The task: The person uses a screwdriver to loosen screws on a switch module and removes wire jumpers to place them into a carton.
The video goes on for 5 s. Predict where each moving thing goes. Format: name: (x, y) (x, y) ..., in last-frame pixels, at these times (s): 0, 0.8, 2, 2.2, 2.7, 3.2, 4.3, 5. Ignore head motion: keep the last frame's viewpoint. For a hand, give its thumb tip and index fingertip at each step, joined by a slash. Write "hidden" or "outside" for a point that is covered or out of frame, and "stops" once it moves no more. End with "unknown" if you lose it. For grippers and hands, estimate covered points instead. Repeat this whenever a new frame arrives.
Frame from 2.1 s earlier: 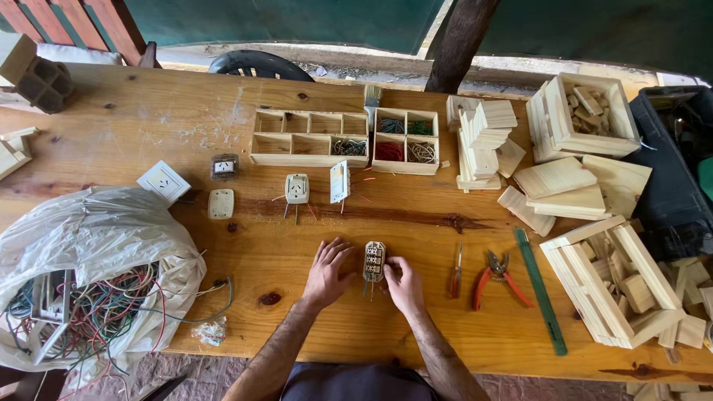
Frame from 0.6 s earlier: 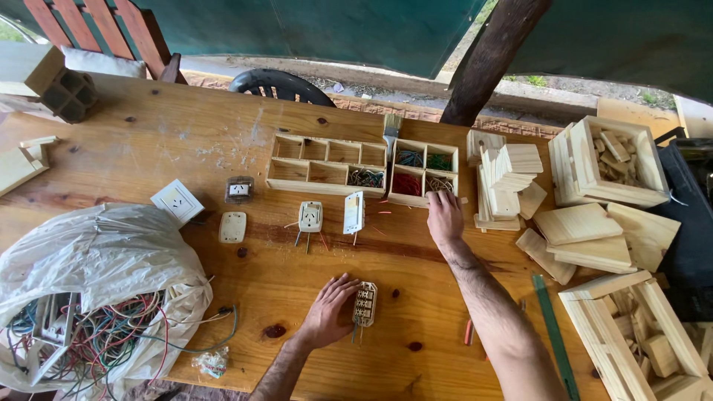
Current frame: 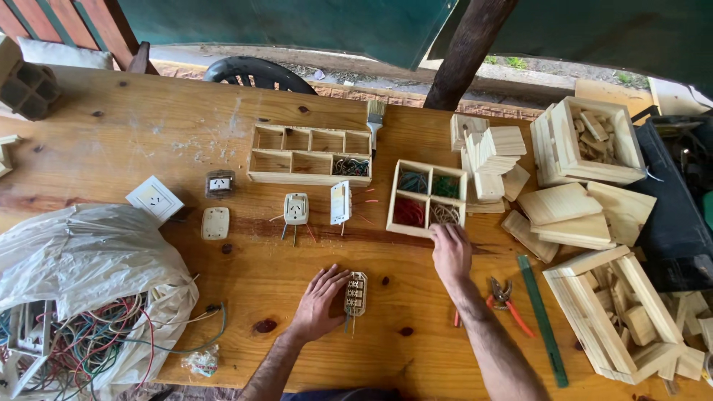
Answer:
four-compartment wooden box of wires: (428, 200) (420, 220) stops
orange-handled screwdriver: (458, 312) (458, 312) (458, 312) (464, 301) (427, 316) (395, 316) (391, 315) (390, 308)
short white wire jumper: (353, 326) (353, 326) (353, 326) (353, 326) (362, 328) (356, 323) (362, 318) (354, 300)
left hand: (350, 317)/(350, 275) (348, 316)/(350, 276) (351, 319)/(357, 274) (353, 320)/(359, 274) (357, 319)/(365, 283) (349, 306)/(361, 277) (361, 301)/(354, 277) (359, 296)/(351, 275)
right hand: (432, 233)/(432, 228) (423, 257)/(424, 251) (462, 310)/(475, 303) (454, 303)/(466, 299) (428, 322)/(424, 319) (396, 319)/(395, 319) (389, 317)/(391, 309) (386, 311)/(389, 304)

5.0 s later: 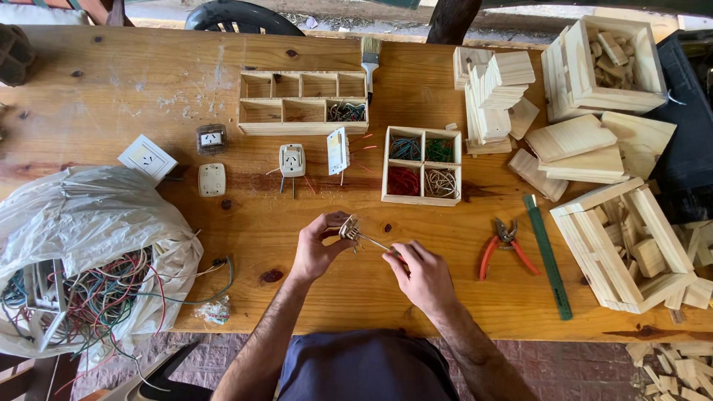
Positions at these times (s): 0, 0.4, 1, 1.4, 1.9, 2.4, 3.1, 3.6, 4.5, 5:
right hand: (386, 255)/(389, 248) (380, 259)/(395, 248) (382, 257)/(394, 248) (384, 255)/(391, 250) (384, 261)/(388, 256) (386, 263)/(390, 257) (383, 267)/(390, 259) stops

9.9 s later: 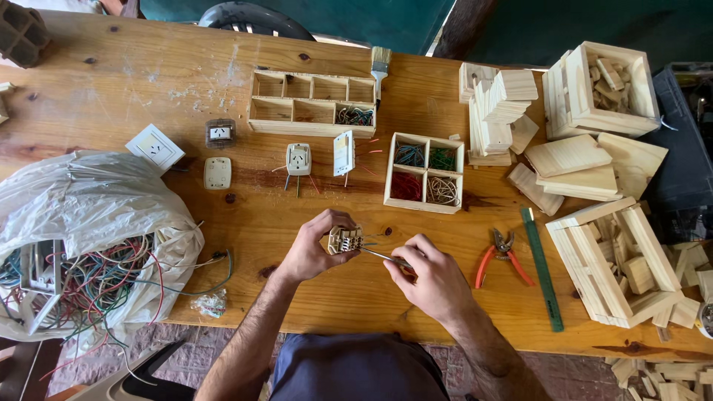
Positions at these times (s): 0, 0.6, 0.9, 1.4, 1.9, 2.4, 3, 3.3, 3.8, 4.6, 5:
left hand: (359, 252)/(354, 228) (360, 251)/(355, 229) (363, 254)/(358, 231) (362, 254)/(357, 231) (360, 254)/(357, 230) (357, 252)/(350, 224) (354, 259)/(349, 238) (355, 261)/(354, 244) (351, 274)/(356, 242) stops

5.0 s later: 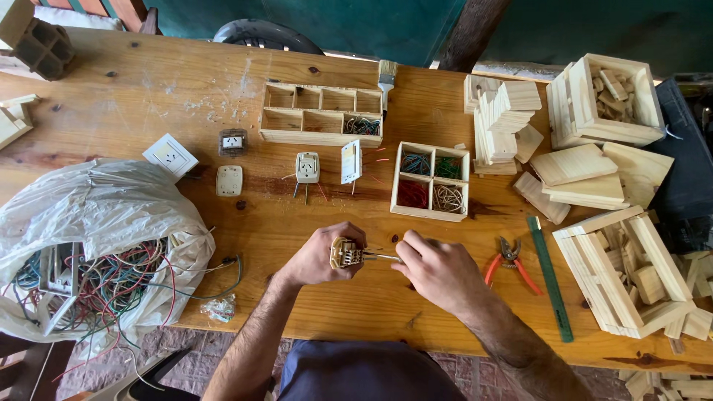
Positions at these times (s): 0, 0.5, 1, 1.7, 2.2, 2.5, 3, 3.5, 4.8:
beige triple switch module: (346, 253) (345, 251) (340, 250) (337, 251) (335, 250) (335, 249) (334, 248) (344, 243) (315, 248)
orange-handled screwdriver: (399, 260) (397, 258) (397, 263) (397, 266) (404, 261) (422, 263) (410, 258) (402, 243) (428, 255)
short blue wire jumper: hidden hidden hidden (374, 262) (376, 264) (373, 266) (373, 262) (378, 252) (403, 274)
short white wire jumper: (374, 252) (373, 250) (372, 249) (377, 251) (379, 254) (382, 257) (380, 253) (385, 244) (359, 252)
left hand: (362, 278)/(364, 249) (363, 271)/(363, 245) (356, 277)/(360, 246) (356, 271)/(356, 245) (355, 270)/(353, 244) (353, 271)/(352, 243) (352, 269)/(350, 240) (357, 256)/(358, 232) (325, 268)/(328, 240)
right hand: (398, 265)/(406, 258) (395, 266)/(405, 258) (392, 273)/(402, 263) (391, 272)/(402, 265) (397, 265)/(408, 260) (394, 269)/(409, 262) (388, 269)/(392, 282) (392, 253)/(389, 267) (419, 272)/(424, 287)

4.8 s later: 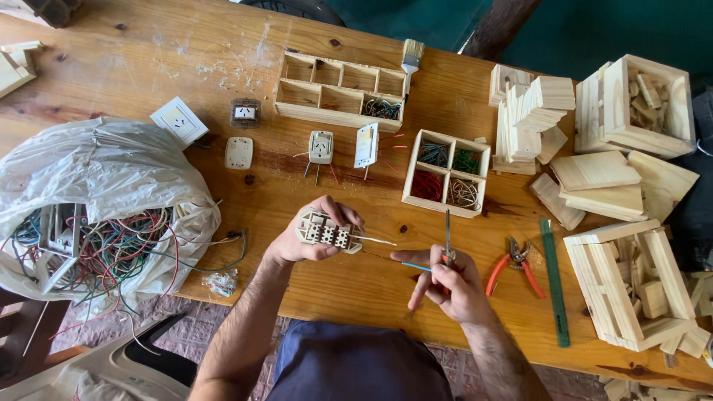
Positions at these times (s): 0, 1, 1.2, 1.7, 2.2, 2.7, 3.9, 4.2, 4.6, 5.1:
beige triple switch module: (328, 232) (335, 231) (338, 231) (344, 230) (352, 238) (352, 236) (339, 224) (333, 215) stops
orange-handled screwdriver: (448, 252) (416, 252) (415, 252) (426, 242) (424, 233) stops
short blue wire jumper: (417, 266) (397, 253) stops
short white wire jumper: (373, 239) (379, 245) (380, 241) (385, 239) (396, 249) (391, 248) (404, 237) (394, 239) (386, 243) (390, 246)
left hand: (337, 253)/(341, 224) (345, 253)/(338, 215) (346, 249)/(340, 214) (354, 251)/(346, 214) (362, 260)/(358, 225) (356, 256)/(358, 225) (352, 234)/(339, 206) (334, 228)/(326, 205) (360, 236)/(358, 226) (367, 232)/(366, 230)
right hand: (433, 266)/(436, 282) (405, 254)/(410, 268) (404, 254)/(406, 261) (419, 246)/(425, 238) (411, 237)/(402, 238) (379, 249)/(382, 259) (403, 237)/(400, 238) stops

